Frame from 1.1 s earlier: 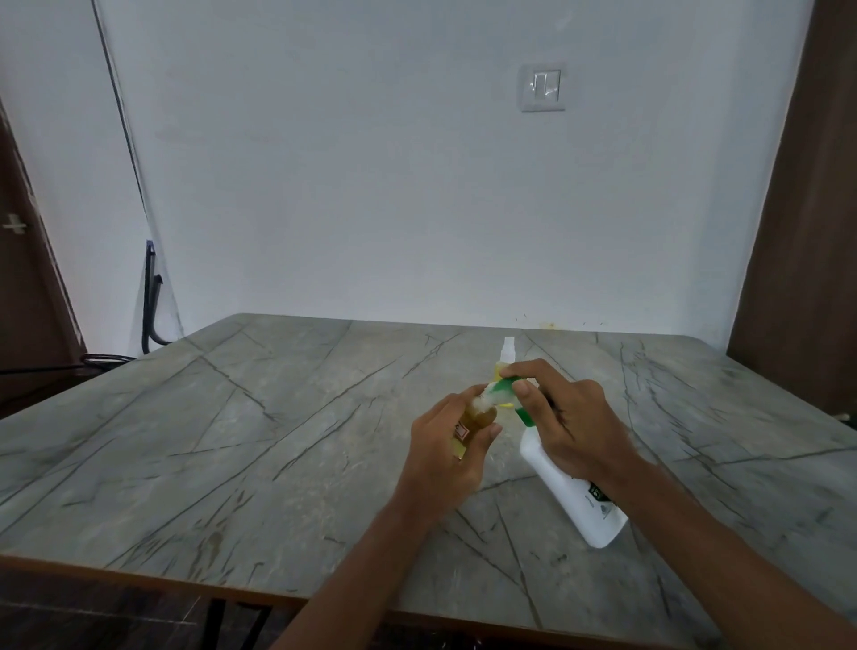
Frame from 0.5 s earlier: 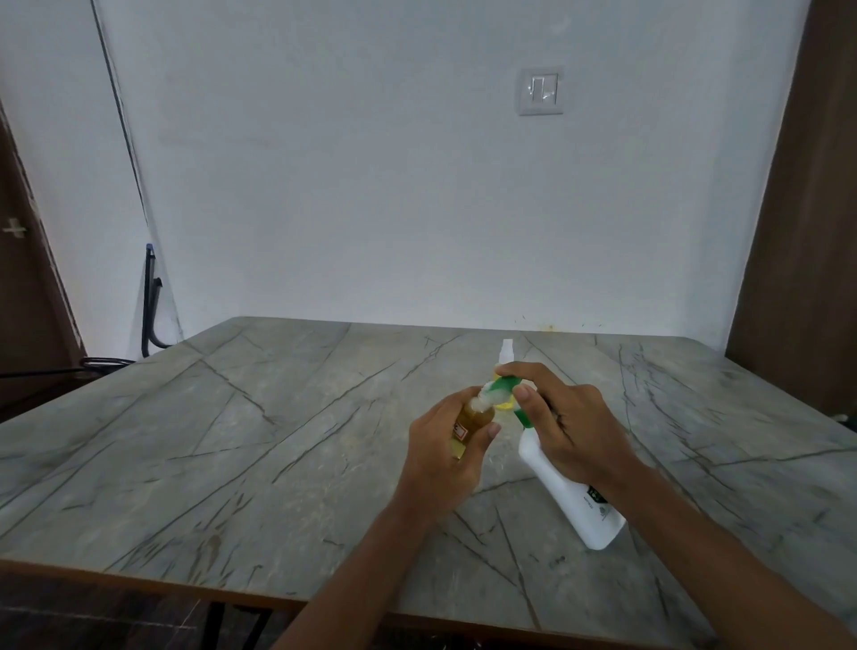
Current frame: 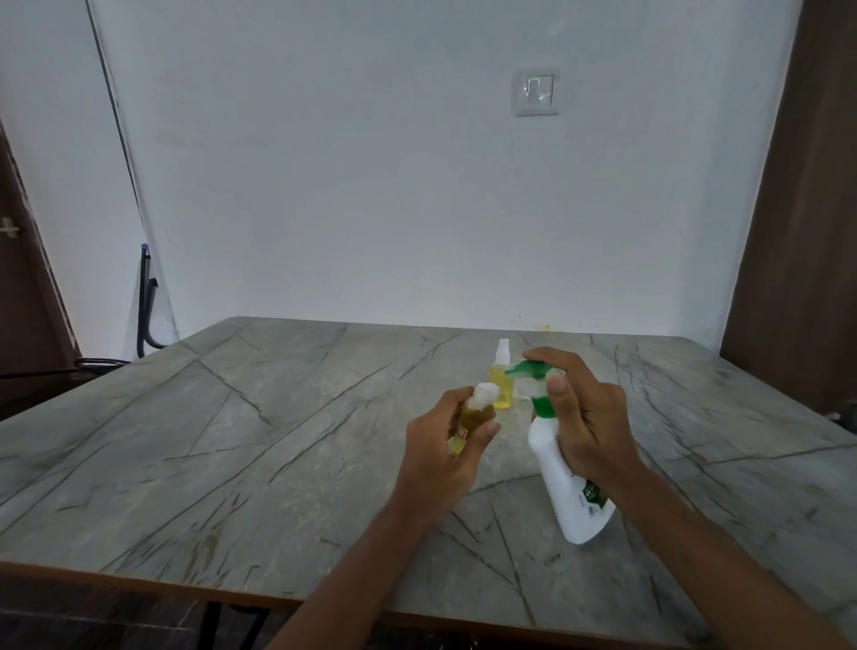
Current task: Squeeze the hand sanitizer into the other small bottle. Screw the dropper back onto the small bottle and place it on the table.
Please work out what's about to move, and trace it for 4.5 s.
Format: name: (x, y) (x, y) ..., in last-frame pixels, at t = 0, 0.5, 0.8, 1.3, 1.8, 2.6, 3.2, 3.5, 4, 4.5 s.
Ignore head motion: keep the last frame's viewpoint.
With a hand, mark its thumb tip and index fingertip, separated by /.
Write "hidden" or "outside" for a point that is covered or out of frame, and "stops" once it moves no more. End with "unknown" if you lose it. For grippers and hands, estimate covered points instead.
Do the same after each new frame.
white sanitizer bottle with green pump: hidden hidden hidden (629, 376) (605, 360) (557, 412) stops
blue dropper cap with tube: hidden (545, 404) (545, 404) (545, 404) (545, 404) (545, 404) (558, 391) (564, 384) (537, 346) (492, 364)
left hand: (498, 420)/(483, 389) (493, 415)/(479, 388) (492, 413)/(475, 388) (489, 410)/(461, 384) (481, 405)/(459, 382) (482, 408)/(461, 388) (479, 410)/(460, 388) (481, 410)/(460, 387) (483, 414)/(462, 390) (485, 415)/(466, 390)
right hand: (562, 365)/(533, 347) (597, 383)/(586, 347) (572, 454)/(613, 356) (608, 378)/(651, 314) (598, 371)/(633, 321) (564, 383)/(565, 377) (549, 401)/(539, 393) (561, 380)/(563, 377) (534, 350)/(524, 337) (494, 378)/(481, 356)

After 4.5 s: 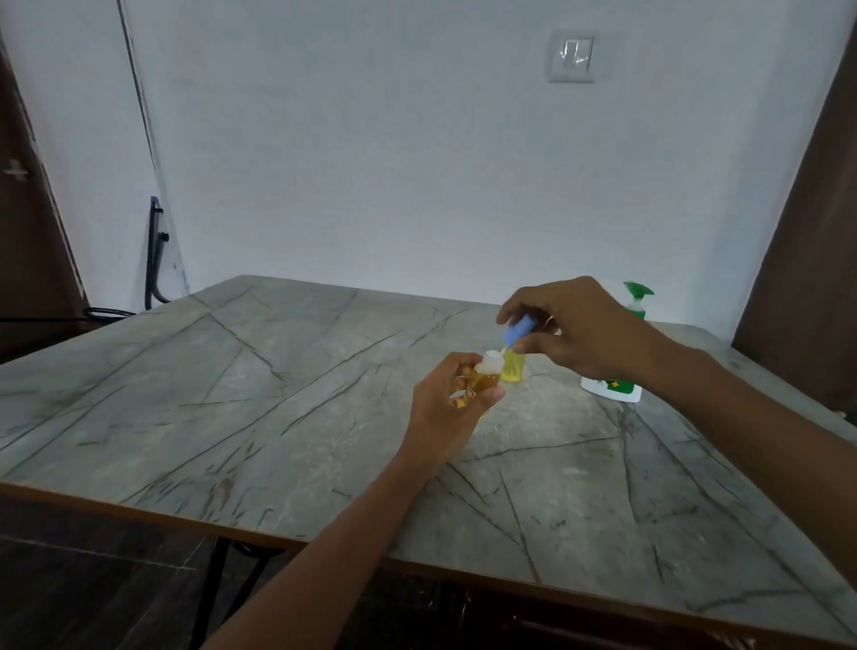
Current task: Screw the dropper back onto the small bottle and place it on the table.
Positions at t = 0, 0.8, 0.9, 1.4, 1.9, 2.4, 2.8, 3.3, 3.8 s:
small clear bottle of amber liquid: (479, 382) (475, 385) (474, 385) (473, 386) (474, 386) (472, 387) (469, 387) (461, 379) (463, 362)
blue dropper cap with tube: (518, 330) (489, 354) (486, 353) (486, 345) (486, 349) (489, 346) (491, 344) (477, 341) (467, 327)
left hand: (501, 384)/(483, 358) (498, 382)/(483, 362) (499, 380)/(482, 361) (497, 380)/(480, 360) (497, 378)/(479, 357) (498, 380)/(481, 360) (498, 381)/(480, 364) (493, 382)/(469, 358) (477, 355)/(458, 339)
right hand: (514, 347)/(503, 324) (464, 342)/(522, 351) (469, 335)/(499, 349) (467, 348)/(495, 346) (473, 347)/(477, 334) (475, 359)/(478, 350) (465, 359)/(483, 354) (451, 352)/(478, 354) (493, 312)/(494, 298)

